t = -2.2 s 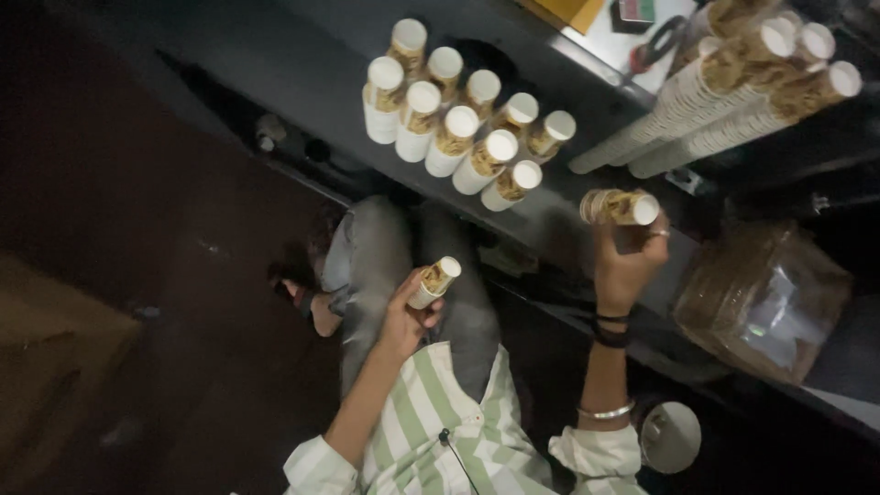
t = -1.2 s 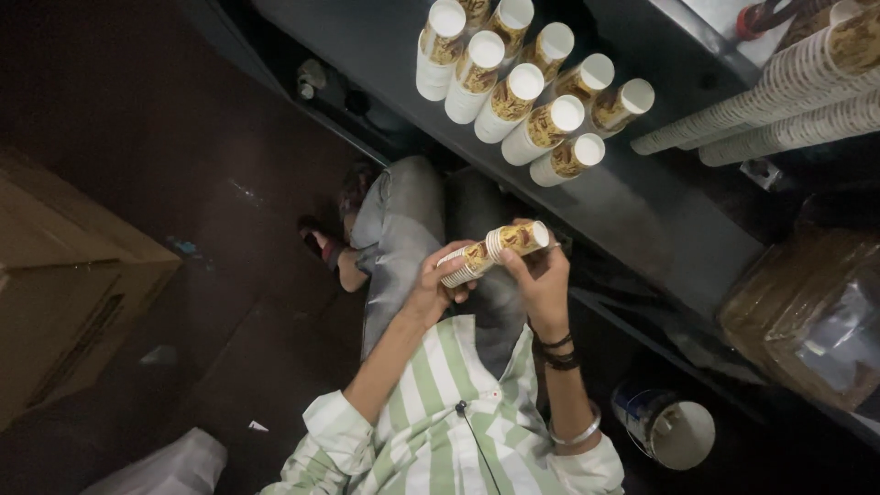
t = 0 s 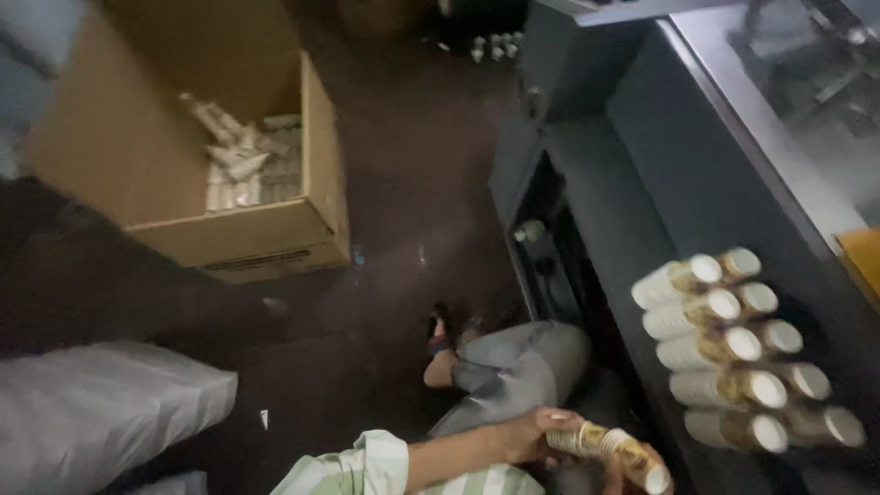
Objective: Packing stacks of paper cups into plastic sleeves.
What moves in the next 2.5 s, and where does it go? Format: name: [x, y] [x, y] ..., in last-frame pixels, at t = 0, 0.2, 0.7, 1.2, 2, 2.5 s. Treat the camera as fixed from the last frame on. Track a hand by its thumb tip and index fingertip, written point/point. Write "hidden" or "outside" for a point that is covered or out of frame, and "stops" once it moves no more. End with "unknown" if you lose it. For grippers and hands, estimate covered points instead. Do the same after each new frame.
short stack of paper cups: [577, 439] [581, 417] [568, 411] [569, 412] [568, 398] [574, 399]
small stack of printed paper cups: [637, 463] [711, 460] [748, 417] [758, 414] stops
left hand: [577, 419]/[588, 433] [568, 402]/[583, 410] [564, 394]/[575, 405] [562, 392]/[574, 403] [565, 378]/[577, 393] [571, 379]/[580, 393]
right hand: [633, 472]/[657, 461] [696, 452]/[738, 452] [717, 398]/[755, 417] outside outside outside

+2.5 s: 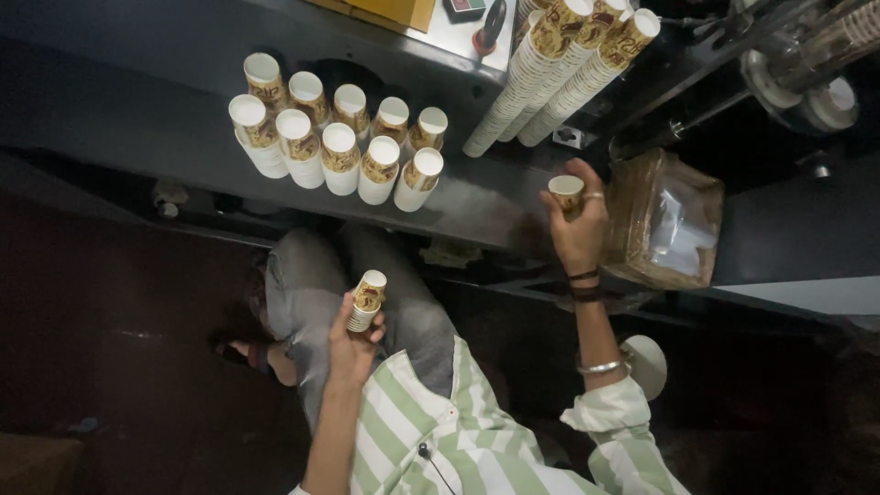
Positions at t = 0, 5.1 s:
short stack of paper cups: [366, 301] [350, 279]
left hand: [345, 296]/[365, 290] [328, 274]/[351, 265]

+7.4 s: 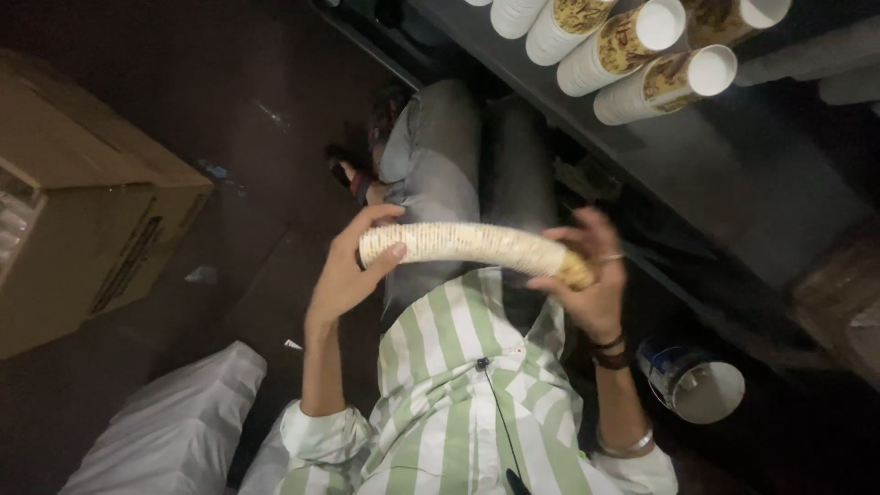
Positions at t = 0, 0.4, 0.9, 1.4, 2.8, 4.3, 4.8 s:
short stack of paper cups: [388, 246] [510, 278] [487, 286] [478, 274] [475, 286] hidden hidden
stack of printed paper cups: [536, 256] [643, 176] [623, 197] [675, 145] [741, 107] stops
stack of printed paper cups: hidden hidden hidden [528, 221] [529, 244] [527, 217] [526, 233]
left hand: [405, 251]/[402, 217] [522, 288]/[541, 224] [510, 276]/[534, 220] [492, 251]/[512, 199] [491, 268]/[521, 227] [494, 220]/[518, 221] [489, 219]/[519, 229]
right hand: [530, 285]/[584, 212] [625, 210]/[639, 172] [568, 237]/[587, 194] [628, 156]/[653, 158] [545, 234]/[552, 195] unknown

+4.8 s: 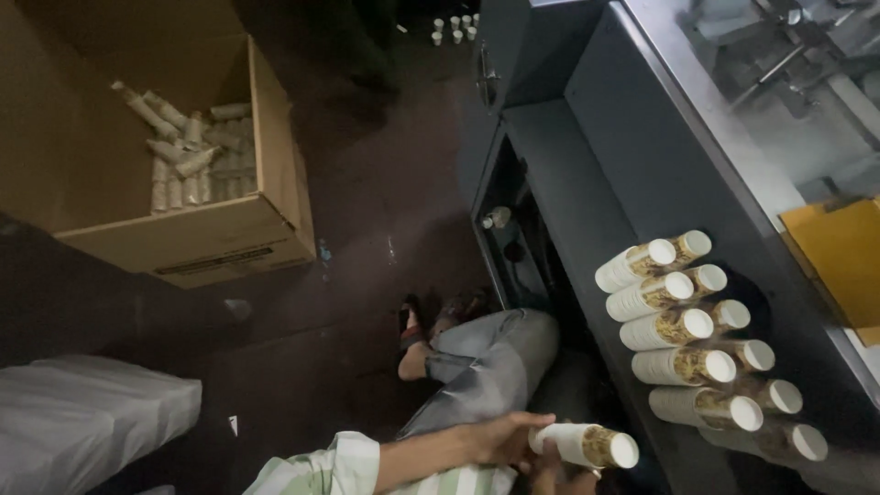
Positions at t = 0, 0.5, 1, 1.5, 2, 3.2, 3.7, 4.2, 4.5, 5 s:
short stack of paper cups: hidden [571, 444] [574, 444] [582, 451] [621, 481] outside stops
stack of printed paper cups: [586, 445] outside [741, 476] stops
bunch of clear plastic sleeves: hidden hidden hidden hidden hidden hidden hidden [648, 458] [525, 450] [514, 431]
left hand: [550, 418]/[565, 444] [553, 423]/[572, 436] [540, 420]/[555, 430] [547, 424]/[561, 435] [554, 437]/[574, 448] [554, 444]/[566, 448] [571, 438]/[587, 442] [573, 478]/[593, 478] [537, 422]/[530, 403] [520, 408]/[521, 390]

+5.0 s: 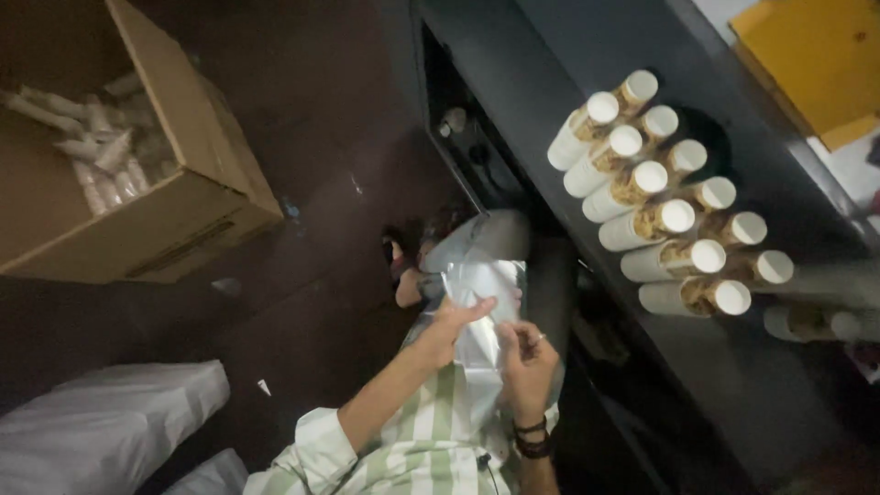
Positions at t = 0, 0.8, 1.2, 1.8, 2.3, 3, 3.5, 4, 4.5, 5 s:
bunch of clear plastic sleeves: [483, 323] [464, 311] [456, 320] [454, 326] [455, 323] [448, 320] [453, 320] [459, 324] [469, 318] [471, 320]
left hand: [483, 300]/[484, 283] [467, 290]/[475, 280] [444, 291]/[457, 272] [451, 300]/[464, 286] [444, 298]/[449, 284] [446, 298]/[450, 285] [452, 301]/[454, 288] [461, 297]/[472, 283] [471, 300]/[491, 286] [462, 301]/[467, 297]
right hand: [502, 329]/[500, 329] [485, 352]/[492, 340] [485, 386]/[495, 330] [482, 361]/[483, 342] [487, 368]/[490, 361] [488, 358]/[498, 348] [474, 359]/[478, 346] [486, 355]/[490, 351] [491, 351]/[496, 348] [501, 348]/[511, 353]

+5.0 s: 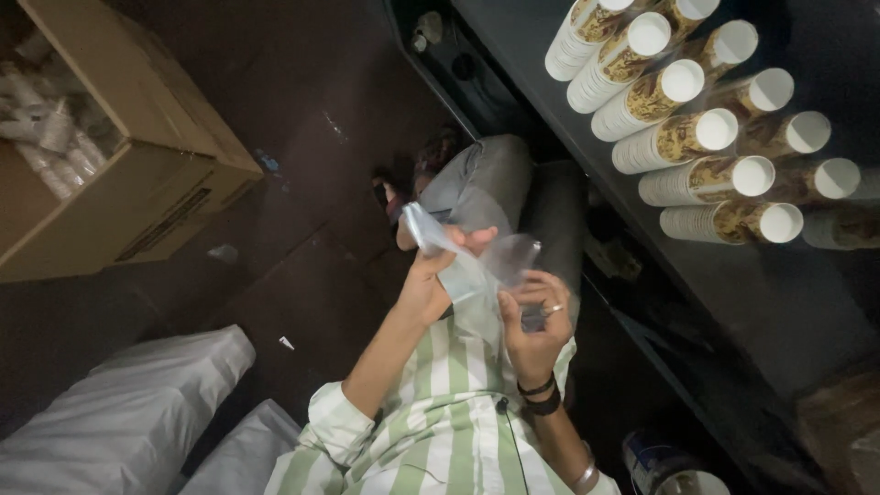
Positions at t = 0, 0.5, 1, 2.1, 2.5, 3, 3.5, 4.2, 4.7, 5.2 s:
bunch of clear plastic sleeves: [465, 268] [457, 273] [448, 254] [431, 257] [475, 264] [513, 292] [502, 299] [491, 300] [469, 255] [486, 302]
left hand: [451, 249]/[457, 243] [455, 256]/[460, 240] [449, 237]/[463, 233] [444, 247]/[453, 225] [480, 266]/[474, 258] [510, 306]/[505, 301] [505, 309]/[501, 252] [445, 295]/[465, 259] [466, 244]/[480, 225] [496, 315]/[505, 300]
right hand: [501, 294]/[512, 298] [483, 295]/[503, 251] [459, 302]/[480, 264] [450, 326]/[448, 322] [494, 296]/[530, 240] [574, 255]/[569, 260] [521, 288]/[526, 255] [554, 287]/[547, 284] [512, 303]/[516, 294] [520, 281]/[543, 254]

